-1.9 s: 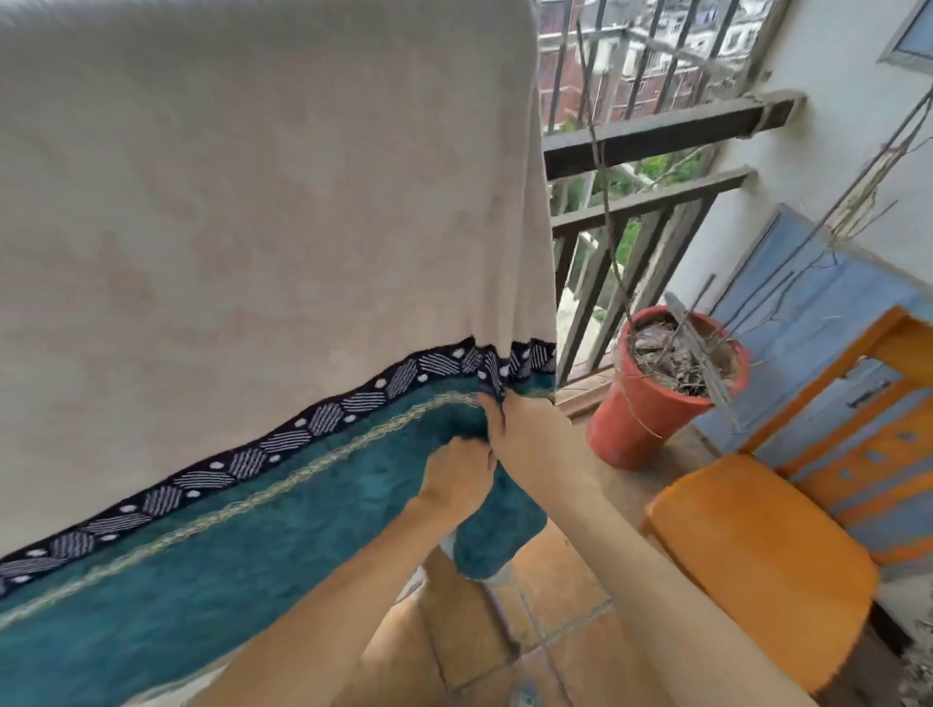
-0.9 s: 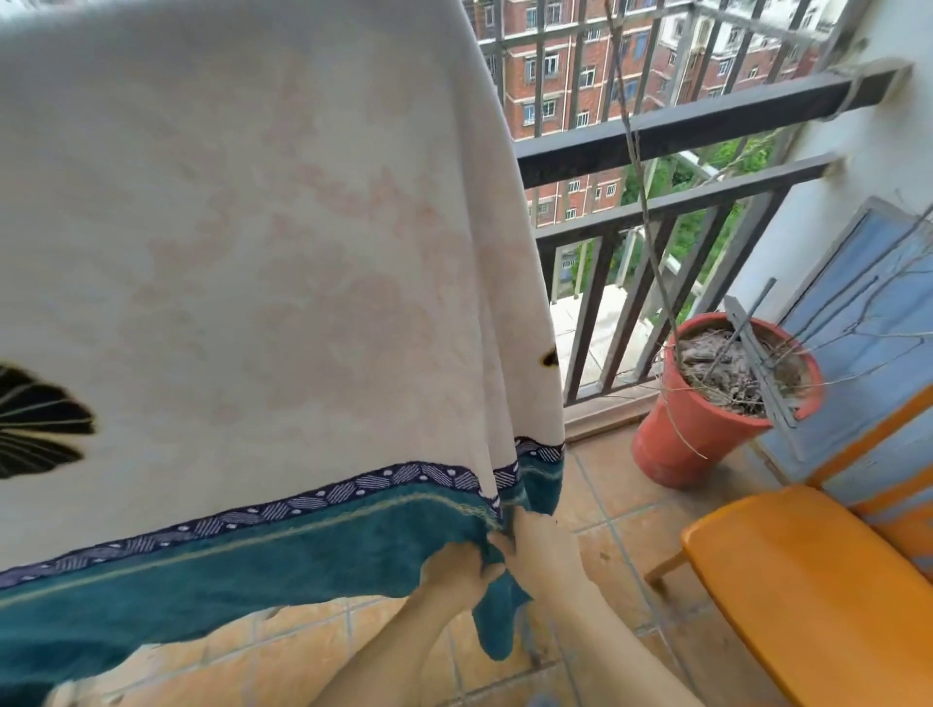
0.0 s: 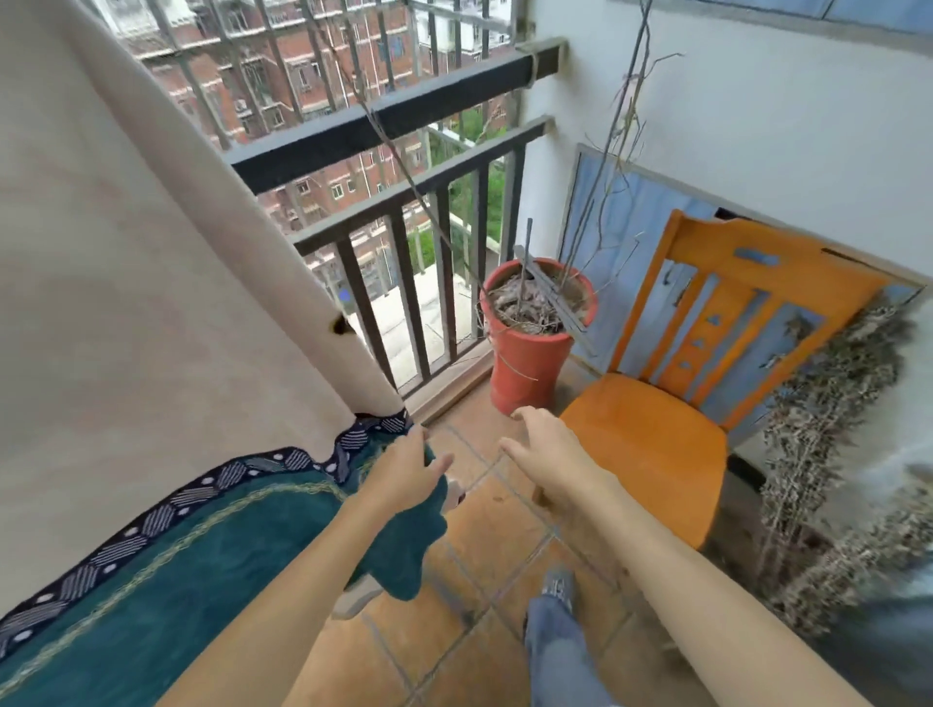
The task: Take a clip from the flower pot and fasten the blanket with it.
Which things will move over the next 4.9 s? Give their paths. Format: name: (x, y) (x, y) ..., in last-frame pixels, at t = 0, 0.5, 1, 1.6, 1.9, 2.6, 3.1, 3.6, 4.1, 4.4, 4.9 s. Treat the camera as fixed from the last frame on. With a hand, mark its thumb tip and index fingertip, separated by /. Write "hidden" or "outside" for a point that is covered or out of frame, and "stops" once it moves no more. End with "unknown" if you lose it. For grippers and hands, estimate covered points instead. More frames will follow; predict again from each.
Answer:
dark brown clip: hidden hidden hidden hidden hidden hidden (516, 276) (506, 211) (485, 194) (430, 182) (180, 135)
dark brown clip: hidden hidden hidden hidden hidden hidden (532, 296) (564, 243) (534, 185) (475, 153) outside
left hand: (450, 452)/(427, 438) (533, 335)/(513, 331) (539, 298)/(535, 307) (508, 273)/(515, 271) (516, 289)/(519, 291) (514, 293)/(512, 295) (514, 277)/(510, 281) (508, 213)/(505, 216) (485, 202)/(485, 201) (432, 194)/(431, 191) (190, 167)/(191, 136)
right hand: (503, 437)/(517, 411) (586, 318)/(591, 313) (566, 300)/(567, 305) (541, 310)/(541, 311) (541, 315)/(539, 320) (538, 310)/(537, 312) (531, 296)/(534, 300) (554, 246)/(550, 235) (545, 170)/(537, 169) (491, 134)/(479, 131) outside

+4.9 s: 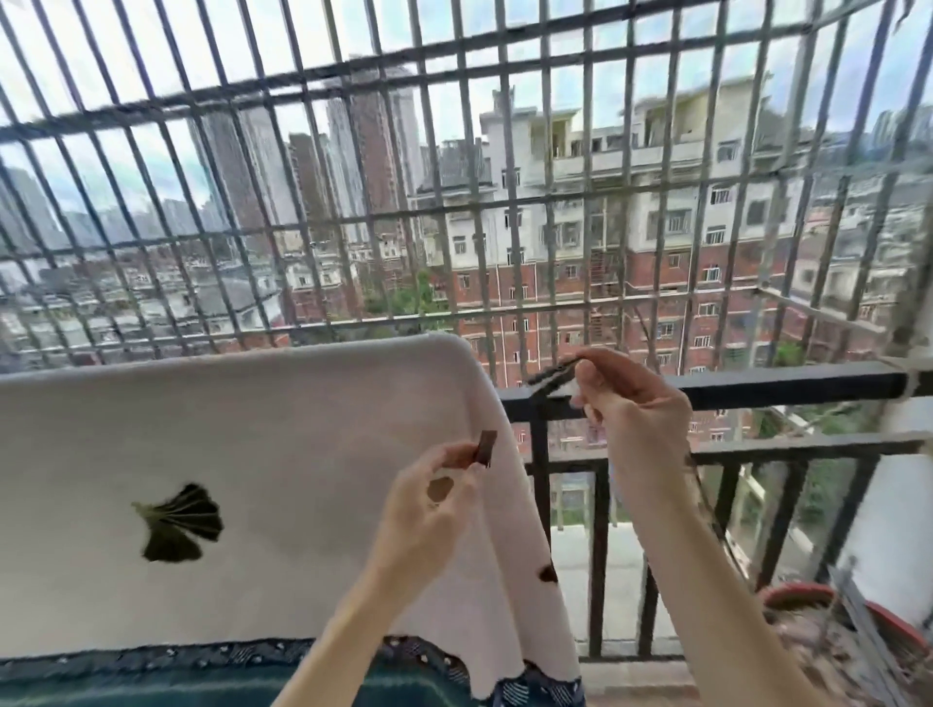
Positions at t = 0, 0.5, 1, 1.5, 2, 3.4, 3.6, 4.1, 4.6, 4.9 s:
dark brown clip: (484, 449) (412, 414) (421, 392) (396, 388) (77, 523) outside outside outside outside outside
dark brown clip: (554, 376) (487, 355) (486, 346) (496, 325) (95, 465) hidden hidden hidden hidden hidden
left hand: (480, 467)/(489, 452) (410, 431)/(419, 417) (416, 409)/(427, 396) (395, 408)/(401, 389) (99, 511)/(106, 493) outside outside outside outside outside
right hand: (576, 370)/(577, 356) (508, 343)/(506, 327) (486, 333)/(494, 303) (433, 366)/(424, 353) (73, 484)/(70, 477) outside outside outside outside outside

